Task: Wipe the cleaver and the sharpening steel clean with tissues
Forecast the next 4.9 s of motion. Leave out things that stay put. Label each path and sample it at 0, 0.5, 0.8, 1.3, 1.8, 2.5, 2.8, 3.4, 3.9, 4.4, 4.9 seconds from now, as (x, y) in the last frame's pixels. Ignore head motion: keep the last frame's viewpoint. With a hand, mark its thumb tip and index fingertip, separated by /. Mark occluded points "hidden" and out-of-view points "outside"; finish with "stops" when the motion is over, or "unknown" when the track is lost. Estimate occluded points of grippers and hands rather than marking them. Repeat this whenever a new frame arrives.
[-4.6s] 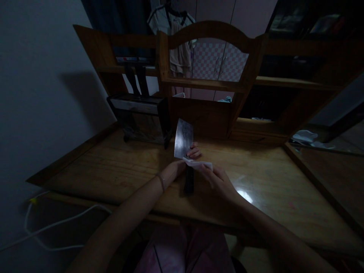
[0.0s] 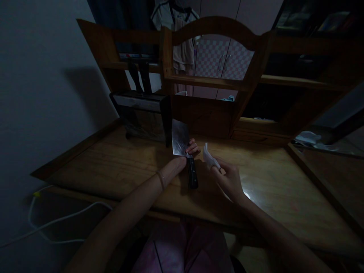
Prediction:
white tissue: (210, 159) (203, 168) (202, 169) (202, 171) (198, 169) (194, 167) (194, 166) (195, 167) (195, 168) (196, 171) (196, 173)
right hand: (213, 167)/(207, 167) (199, 169)/(200, 163) (199, 172)/(196, 169) (203, 169)/(197, 167) (206, 174)/(194, 162) (205, 177)/(190, 169) (203, 177)/(190, 170) (203, 177)/(190, 167) (204, 178)/(192, 170) (205, 179)/(194, 177) (206, 180)/(196, 179)

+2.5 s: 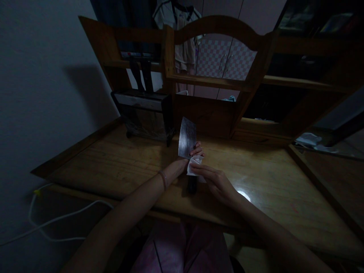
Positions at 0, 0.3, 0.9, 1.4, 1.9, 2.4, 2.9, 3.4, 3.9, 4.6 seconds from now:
white tissue: (195, 167) (195, 166) (196, 167) (196, 168) (197, 171) (197, 173) (204, 172) (203, 175) (204, 176) (204, 173)
right hand: (206, 177)/(191, 169) (205, 177)/(191, 170) (205, 177)/(192, 167) (205, 179)/(193, 170) (206, 180)/(195, 177) (207, 180)/(197, 179) (212, 170)/(203, 169) (208, 173)/(198, 171) (209, 174)/(200, 165) (210, 169)/(201, 161)

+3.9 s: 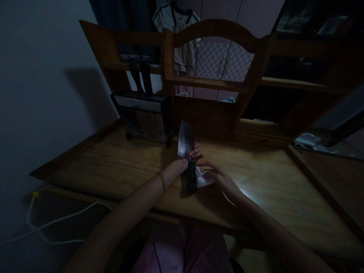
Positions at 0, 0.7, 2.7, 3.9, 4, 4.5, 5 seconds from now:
steel cleaver with black handle: (187, 149) (187, 149) (187, 149) (187, 148) (186, 148) (189, 148) (197, 149)
white tissue: (203, 177) (204, 174) (203, 168) (197, 169) (197, 167) (196, 167) (195, 172)
right hand: (208, 175)/(199, 166) (209, 170)/(200, 162) (210, 166)/(201, 160) (206, 172)/(196, 169) (208, 171)/(197, 166) (205, 173)/(195, 168) (207, 180)/(195, 176)

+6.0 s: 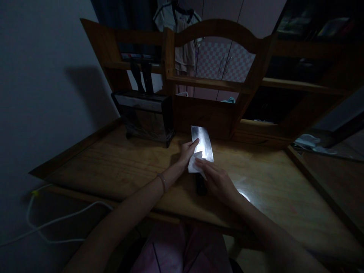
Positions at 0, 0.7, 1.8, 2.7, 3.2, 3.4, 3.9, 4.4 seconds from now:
white tissue: (196, 163) (204, 156) (201, 159) (204, 159) (204, 159) (204, 160) (204, 172) (209, 171)
right hand: (206, 173)/(196, 163) (216, 165)/(207, 155) (204, 171)/(193, 165) (209, 168)/(199, 163) (209, 168)/(199, 163) (214, 166)/(204, 164) (211, 167)/(204, 168) (212, 165)/(213, 164)

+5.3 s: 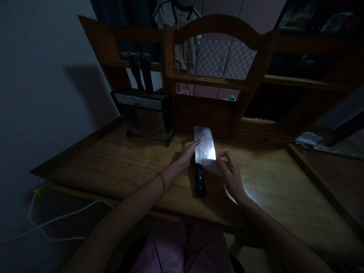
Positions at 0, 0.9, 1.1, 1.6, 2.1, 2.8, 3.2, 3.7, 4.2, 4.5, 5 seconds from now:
white tissue: (212, 166) (198, 163) (197, 163) (198, 167) (200, 172) (200, 174) (200, 174) (200, 174) (201, 174) (199, 171) (202, 175)
left hand: (202, 140)/(201, 146) (204, 140)/(196, 147) (203, 140)/(196, 147) (203, 140)/(195, 148) (207, 143)/(199, 151) stops
right hand: (219, 160)/(219, 161) (201, 173)/(193, 161) (203, 174)/(192, 164) (205, 176)/(192, 166) (207, 180)/(193, 170) (208, 186)/(193, 180) (207, 185)/(192, 179) (208, 187)/(193, 179) (205, 187)/(194, 180) (204, 181)/(194, 175) (203, 181)/(197, 180)

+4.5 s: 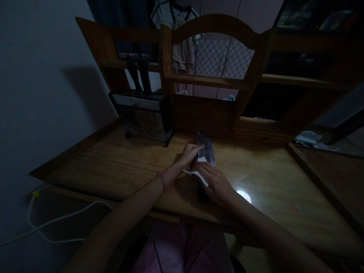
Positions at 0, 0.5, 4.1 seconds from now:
steel cleaver with black handle: (206, 154) (206, 154) (188, 148)
left hand: (206, 145)/(200, 152) (207, 145)/(199, 153) (198, 137)/(204, 137)
right hand: (202, 181)/(193, 175) (202, 181)/(195, 180) (199, 170)/(190, 159)

